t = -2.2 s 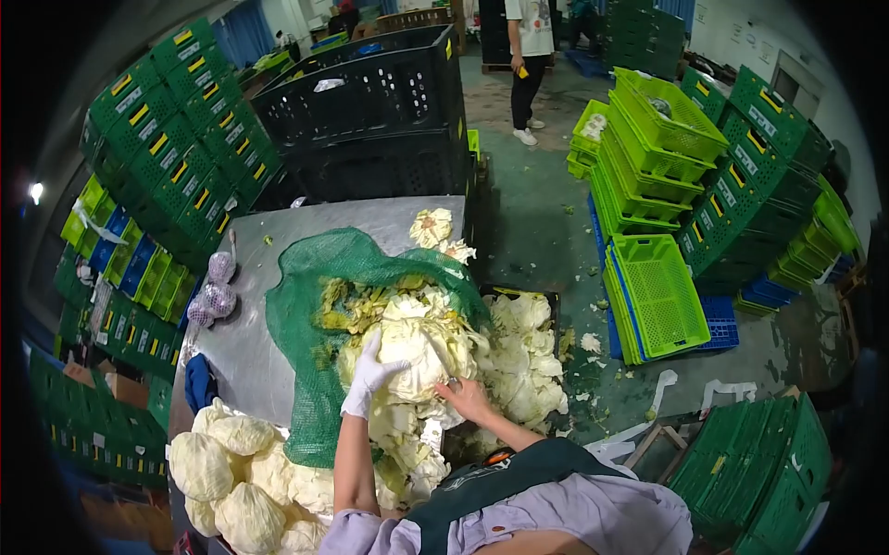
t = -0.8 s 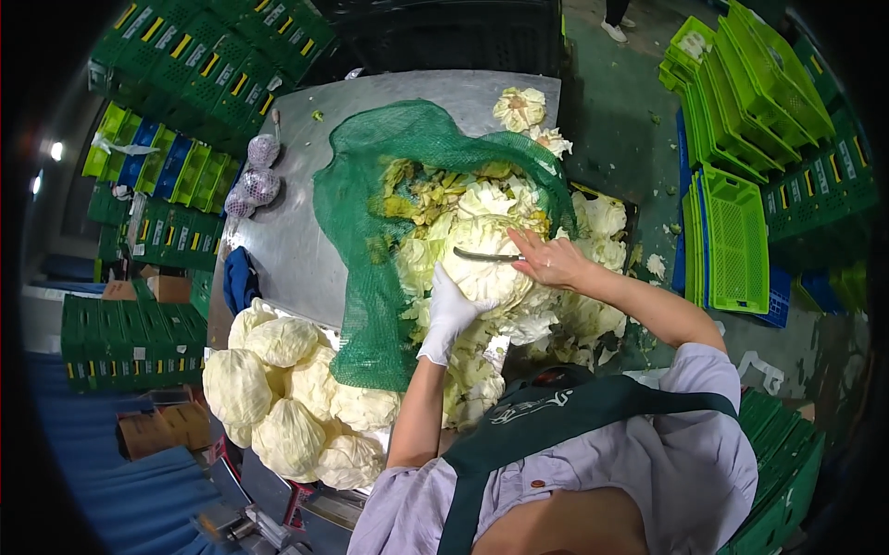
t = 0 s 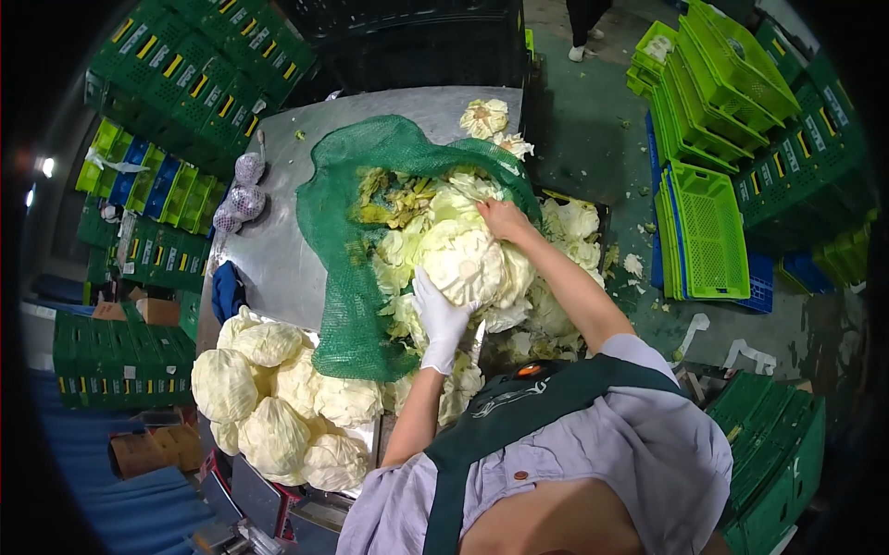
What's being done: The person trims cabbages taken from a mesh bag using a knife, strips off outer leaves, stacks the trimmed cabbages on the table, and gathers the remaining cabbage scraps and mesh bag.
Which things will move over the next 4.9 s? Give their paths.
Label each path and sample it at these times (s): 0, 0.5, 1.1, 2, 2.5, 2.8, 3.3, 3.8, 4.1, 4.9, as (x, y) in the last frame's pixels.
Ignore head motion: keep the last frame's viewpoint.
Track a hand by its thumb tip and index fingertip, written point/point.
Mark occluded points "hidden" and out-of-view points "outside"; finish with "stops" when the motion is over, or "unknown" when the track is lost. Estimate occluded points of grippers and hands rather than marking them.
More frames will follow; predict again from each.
pale cabbage head: (463, 264) (469, 274) (490, 276) (465, 287) (428, 314) (427, 328) (438, 341) (423, 330) (390, 314) (379, 309)
curved knife: (469, 197) (468, 230) (438, 238) (482, 216) (443, 211) (465, 205) hidden hidden hidden hidden
bunch of large outer cabbage leaves: hidden hidden hidden (458, 227) (456, 262) (458, 262) (474, 247) (480, 246) (488, 252) (570, 279)
left hand: (474, 302)/(418, 271) (477, 312)/(432, 280) (479, 306)/(451, 262) (454, 320)/(414, 285) (412, 329)/(397, 292) (410, 345)/(406, 307) (412, 372)/(435, 341) (416, 362)/(385, 332) (387, 338)/(372, 323) (356, 327)/(371, 325)
right hand: (479, 205)/(486, 205) (474, 265)/(471, 223) (486, 251)/(480, 232) (469, 250)/(478, 228) (465, 247)/(469, 232) (481, 242)/(488, 226) (462, 309)/(472, 305) (471, 299)/(475, 293) (500, 305)/(499, 296) (579, 285)/(586, 283)

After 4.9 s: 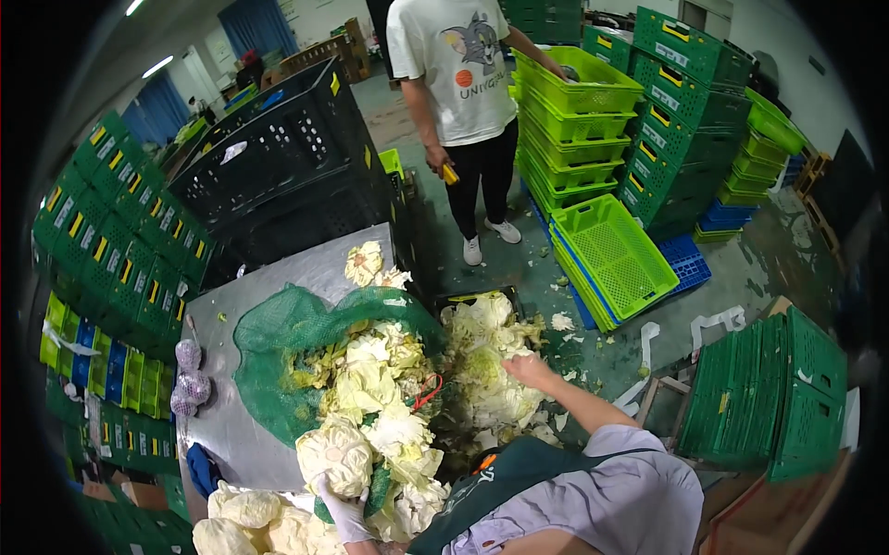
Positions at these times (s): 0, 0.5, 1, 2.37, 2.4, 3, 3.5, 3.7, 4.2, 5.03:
pale cabbage head: (335, 456) (345, 451) (360, 442) (361, 432) (360, 436) (349, 424) (377, 421) (382, 422) (386, 422) (400, 425)
curved knife: hidden (492, 397) (494, 397) (564, 263) (562, 248) (468, 328) hidden hidden hidden (386, 388)
bunch of large outer cabbage leaves: (495, 369) (495, 348) (495, 348) (495, 348) (495, 348) hidden hidden hidden hidden hidden
left hand: (319, 477)/(334, 472) (343, 466)/(330, 468) (375, 457)/(342, 460) (376, 448)/(340, 445) (375, 448)/(340, 444) (347, 432)/(335, 425) (356, 436)/(364, 422) (361, 442)/(366, 428) (370, 445)/(370, 430) (388, 448)/(376, 423)
right hand: (505, 370)/(512, 365) (500, 407)/(513, 425) (502, 407)/(513, 424) (545, 273)/(547, 284) (551, 250)/(551, 264) (469, 359)/(480, 368) (437, 435)/(446, 426) (436, 435)/(445, 428) (425, 386)/(437, 384) (408, 404)/(402, 382)

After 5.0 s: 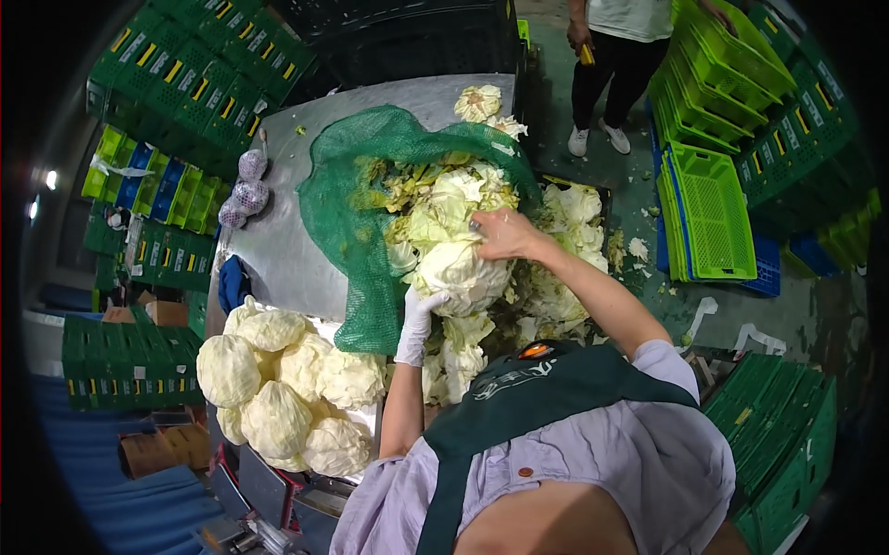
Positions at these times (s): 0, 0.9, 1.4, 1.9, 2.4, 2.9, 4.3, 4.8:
pale cabbage head: (464, 276) (456, 279) (452, 280) (455, 275) (454, 277) (456, 286) (445, 262) (443, 262)
curved knife: (465, 232) (459, 240) (445, 242) (489, 233) (491, 233) (459, 257) (509, 250) (493, 252)
left hand: (443, 296)/(438, 267) (431, 303)/(430, 272) (431, 303)/(432, 274) (430, 302)/(431, 274) (428, 307)/(428, 278) (437, 316)/(436, 281) (420, 282)/(429, 266) (426, 288)/(409, 264)
right hand: (483, 255)/(483, 231) (465, 255)/(469, 242) (473, 287)/(462, 244) (490, 245)/(492, 234) (480, 240)/(485, 232) (452, 278)/(453, 267) (503, 260)/(509, 250) (476, 276)/(486, 244)

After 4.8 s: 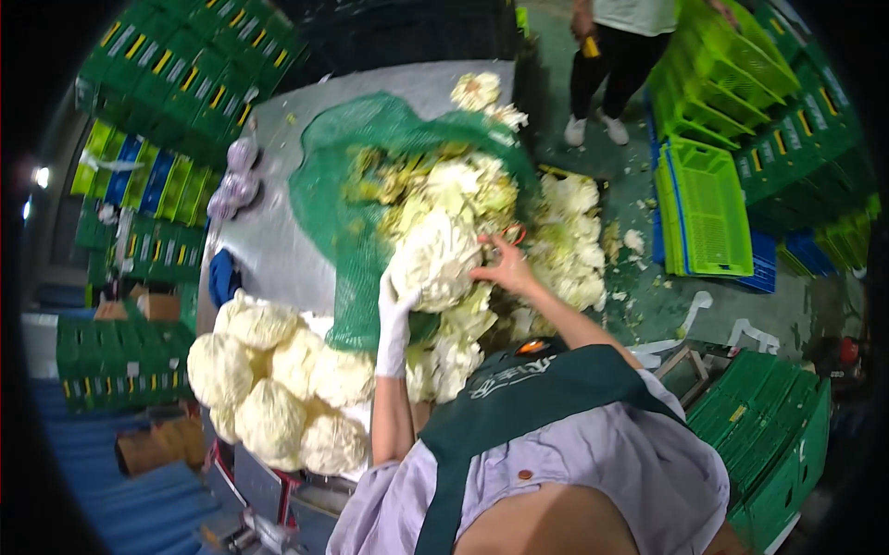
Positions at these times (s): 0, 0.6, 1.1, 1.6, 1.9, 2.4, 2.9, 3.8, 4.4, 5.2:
pale cabbage head: (436, 261) (435, 279) (447, 286) (435, 259) (420, 263) (422, 258) (422, 259) (420, 262) (415, 271) (408, 295)
curved knife: (488, 250) (492, 299) (504, 320) (507, 291) (484, 278) (467, 267) (477, 261) (495, 242) (469, 210) (460, 207)
pale cabbage leaf: hidden hidden hidden hidden hidden hidden hidden hidden (466, 250) (470, 277)
left hand: (419, 288)/(401, 263) (432, 302)/(402, 275) (452, 324)/(411, 286) (427, 276)/(402, 250) (414, 268)/(397, 259) (414, 262)/(398, 253) (413, 263)/(403, 258) (404, 271)/(403, 265) (378, 295)/(398, 266) (424, 296)/(423, 277)
right hand: (470, 275)/(480, 241) (499, 313)/(500, 295) (520, 335)/(523, 319) (512, 305)/(515, 291) (488, 289)/(496, 279) (467, 285)/(478, 282) (481, 272)/(488, 270) (494, 256)/(505, 256) (459, 270)/(469, 229) (468, 274)/(468, 266)

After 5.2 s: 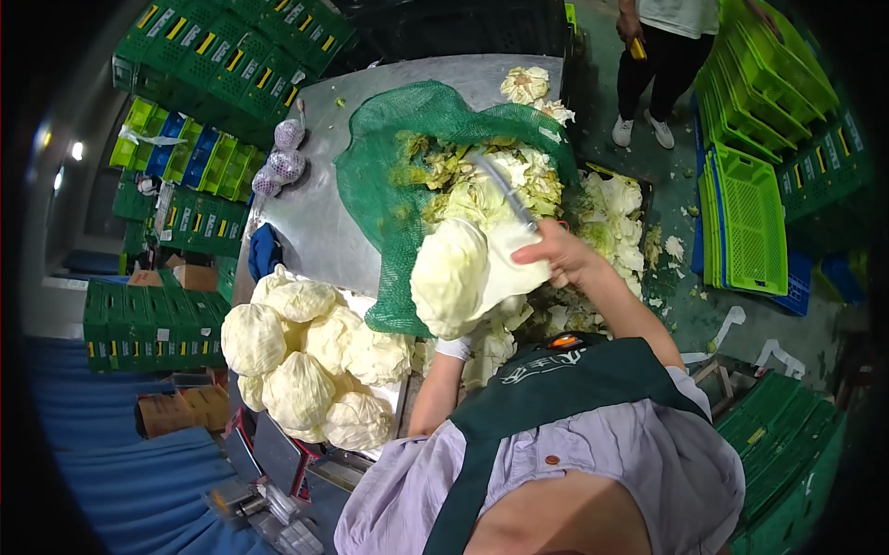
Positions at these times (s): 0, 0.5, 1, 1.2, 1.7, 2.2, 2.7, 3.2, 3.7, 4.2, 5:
pale cabbage head: (450, 276) (489, 265) (500, 275) (493, 260) (489, 257) (477, 249) (476, 242) (479, 234) (463, 252) (463, 261) (466, 286)
curved knife: (508, 193) (537, 200) (555, 217) (561, 209) (543, 232) (542, 235) (504, 249) (517, 236) (514, 250) (495, 276) (455, 271)
pale cabbage leaf: (513, 264) (519, 186) stops
left hand: (465, 279)/(466, 260) (445, 274)/(465, 248) (467, 294)/(466, 244) (485, 302)/(456, 244) (472, 248)/(443, 220) (459, 264)/(431, 230) (454, 210)/(430, 211) (458, 188)/(439, 195) (443, 238)/(426, 225) (453, 266)/(425, 235) (467, 320)/(432, 276)
right hand: (512, 260)/(512, 252) (545, 232)/(545, 239) (553, 284)/(555, 264) (547, 275)/(544, 226) (522, 248)/(527, 256) (525, 254)/(530, 262) (528, 276)/(534, 260) (524, 258)/(532, 247) (517, 266)/(533, 263) (510, 299)/(521, 293) (484, 298)/(473, 262)

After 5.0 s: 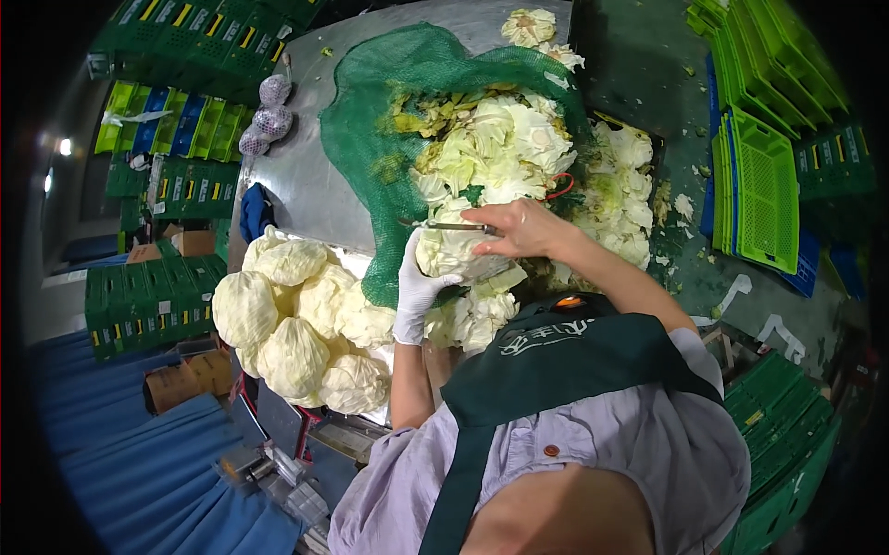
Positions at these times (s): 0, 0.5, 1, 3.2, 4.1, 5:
pale cabbage head: (463, 241) (448, 238) (428, 239) (474, 245) (456, 232) (446, 233)
curved knife: (450, 226) (456, 203) (427, 242) (501, 179) (493, 249) (507, 232)
left hand: (463, 278)/(426, 230) (410, 236)/(428, 216) (434, 227)/(448, 206) (427, 237)/(455, 212) (408, 252)/(419, 222) (405, 256)/(413, 226)
right hand: (481, 256)/(470, 216) (479, 261)/(462, 214) (452, 280)/(451, 236) (512, 240)/(512, 230) (519, 285)/(526, 265) (522, 264)/(540, 260)

